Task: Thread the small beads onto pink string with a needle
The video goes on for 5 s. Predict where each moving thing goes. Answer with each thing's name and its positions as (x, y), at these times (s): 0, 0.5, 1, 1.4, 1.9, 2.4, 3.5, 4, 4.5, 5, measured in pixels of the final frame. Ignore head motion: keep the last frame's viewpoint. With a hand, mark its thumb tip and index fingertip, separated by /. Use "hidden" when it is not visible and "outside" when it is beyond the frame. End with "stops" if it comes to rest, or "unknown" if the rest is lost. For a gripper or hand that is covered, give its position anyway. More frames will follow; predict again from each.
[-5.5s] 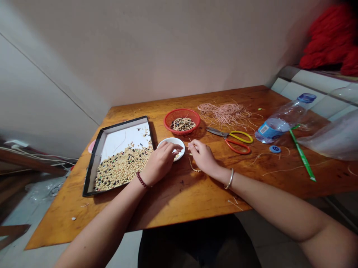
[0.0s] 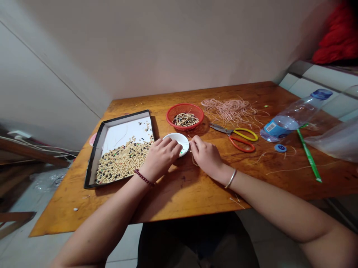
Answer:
left hand: (179, 151)/(178, 150) (178, 151)/(178, 151) (180, 150)/(180, 150) (181, 148)/(180, 142) (181, 148)/(178, 139) stops

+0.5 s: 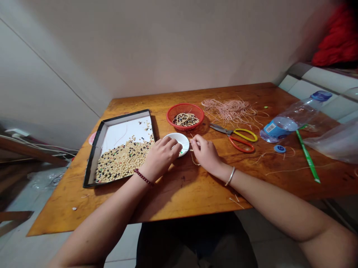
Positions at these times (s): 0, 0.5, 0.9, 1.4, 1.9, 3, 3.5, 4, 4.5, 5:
left hand: (178, 151)/(178, 151) (180, 150)/(180, 150) (181, 148)/(180, 142) (182, 148)/(178, 139) stops

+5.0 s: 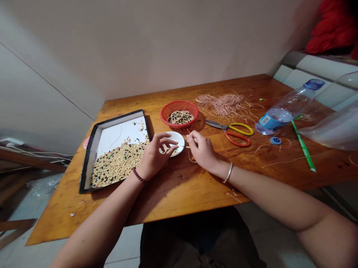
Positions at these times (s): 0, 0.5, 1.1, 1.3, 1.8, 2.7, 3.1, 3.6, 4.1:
left hand: (177, 147)/(170, 137) (170, 142)/(168, 132) (173, 154)/(168, 149) (172, 153)/(168, 151) (174, 152)/(166, 147) (174, 154)/(171, 146) (174, 153)/(172, 149) (176, 153)/(177, 151) (177, 152)/(174, 153)

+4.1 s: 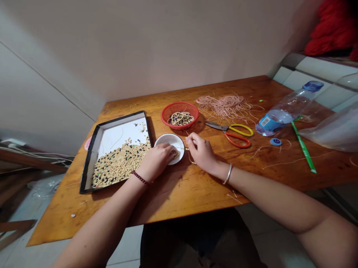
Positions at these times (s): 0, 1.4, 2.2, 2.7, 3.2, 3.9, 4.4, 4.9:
left hand: (177, 153)/(175, 154) (176, 153)/(173, 153) (173, 147)/(172, 145) (174, 147)/(172, 144) (175, 147)/(174, 145) (175, 149)/(175, 147) (176, 146)/(171, 142) (176, 146)/(172, 143)

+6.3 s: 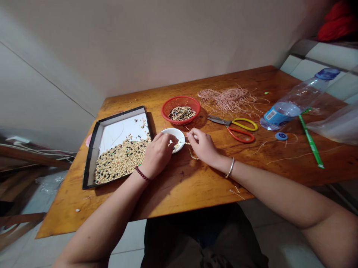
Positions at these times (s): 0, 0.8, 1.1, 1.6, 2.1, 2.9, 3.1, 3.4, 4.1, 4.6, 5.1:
left hand: (174, 143)/(175, 142) (177, 144)/(175, 141) (176, 143)/(172, 140) (177, 143)/(170, 139) (174, 144)/(172, 140) (177, 150)/(174, 151) (178, 148)/(174, 149) (175, 145)/(174, 144) stops

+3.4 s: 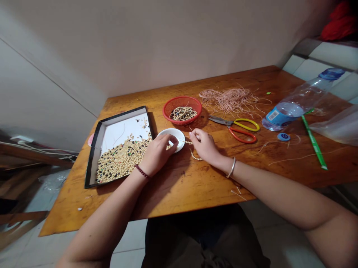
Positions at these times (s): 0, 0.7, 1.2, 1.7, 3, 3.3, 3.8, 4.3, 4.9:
pink string threaded with beads: (191, 152) (191, 152) (192, 152) (192, 153) (190, 153) (188, 152) (186, 147) (185, 147) (185, 150)
left hand: (176, 145)/(175, 144) (176, 144)/(177, 143) (177, 143)/(177, 143) (178, 143)/(177, 143) (179, 144)/(180, 143) (176, 143)/(176, 144) (162, 134)/(164, 136) (161, 134)/(162, 135) (171, 136)/(171, 136)
right hand: (190, 133)/(193, 141) (190, 134)/(193, 141) (190, 133)/(192, 141) (190, 133)/(192, 141) (186, 134)/(188, 141) (184, 134)/(186, 142) (184, 131)/(184, 141) (179, 137)/(182, 144) (179, 137)/(183, 145)

